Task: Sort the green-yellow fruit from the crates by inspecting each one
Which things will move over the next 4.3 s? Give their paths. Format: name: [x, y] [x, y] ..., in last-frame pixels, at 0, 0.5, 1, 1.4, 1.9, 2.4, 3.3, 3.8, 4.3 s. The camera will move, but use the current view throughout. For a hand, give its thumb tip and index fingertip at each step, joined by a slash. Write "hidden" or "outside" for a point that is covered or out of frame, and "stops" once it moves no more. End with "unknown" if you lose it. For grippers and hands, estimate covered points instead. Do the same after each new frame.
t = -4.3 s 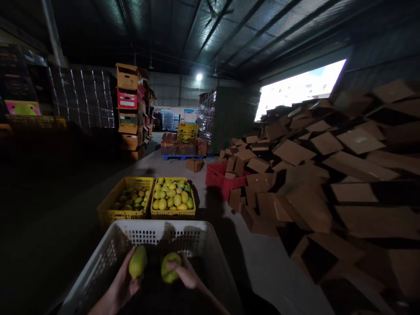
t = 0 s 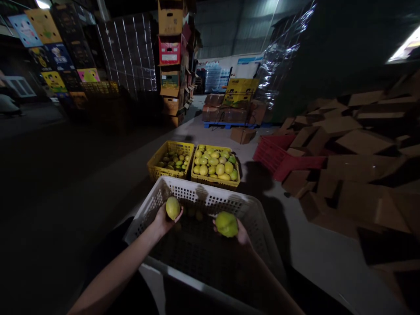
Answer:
small green-yellow oval fruit: [173, 208] [174, 213] [173, 209] [175, 204] [180, 205] [184, 208] [179, 212] stops
large ridged green fruit: [226, 224] [226, 229] [224, 228] [221, 219] [218, 218] [216, 221] [218, 222] [218, 224] [222, 230]
left hand: [170, 202]/[174, 199] [176, 201]/[181, 207] [172, 196]/[178, 199] [172, 198]/[181, 198] [179, 199]/[183, 198] [192, 219]/[189, 202] [179, 200]/[187, 206] [180, 204]/[184, 207] [178, 206]/[186, 210]
right hand: [228, 213]/[221, 217] [226, 213]/[219, 217] [227, 210]/[217, 214] [225, 213]/[213, 215] [220, 220]/[214, 215] [214, 227]/[215, 215] [225, 215]/[215, 215] stops

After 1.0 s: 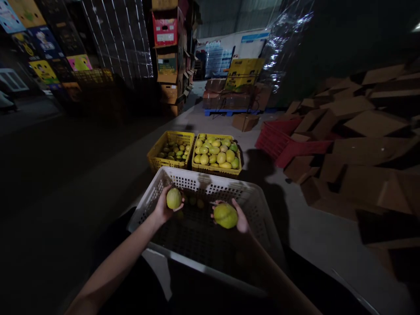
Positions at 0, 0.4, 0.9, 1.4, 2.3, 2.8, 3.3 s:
small green-yellow oval fruit: [174, 199] [176, 194] [181, 195] [185, 198] [181, 201] stops
large ridged green fruit: [225, 215] [223, 206] [219, 205] [217, 209] [219, 210] [220, 212] [223, 217]
left hand: [173, 186]/[179, 189] [173, 188]/[182, 188] [179, 189]/[184, 188] [193, 207]/[190, 191] [180, 190]/[188, 195] [181, 194]/[186, 197] [179, 195]/[187, 199]
right hand: [228, 198]/[218, 202] [227, 200]/[215, 203] [221, 208]/[216, 203] [215, 215]/[216, 203] [227, 203]/[216, 203] stops

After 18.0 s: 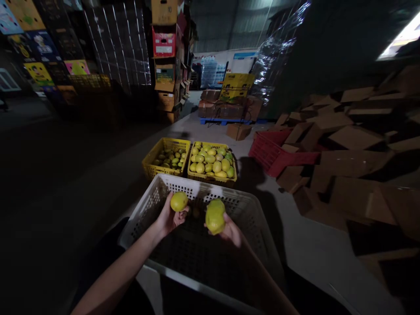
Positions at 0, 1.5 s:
rounded yellow fruit: [178, 202] [187, 208]
left hand: [176, 190]/[188, 201] [183, 200]/[193, 200]

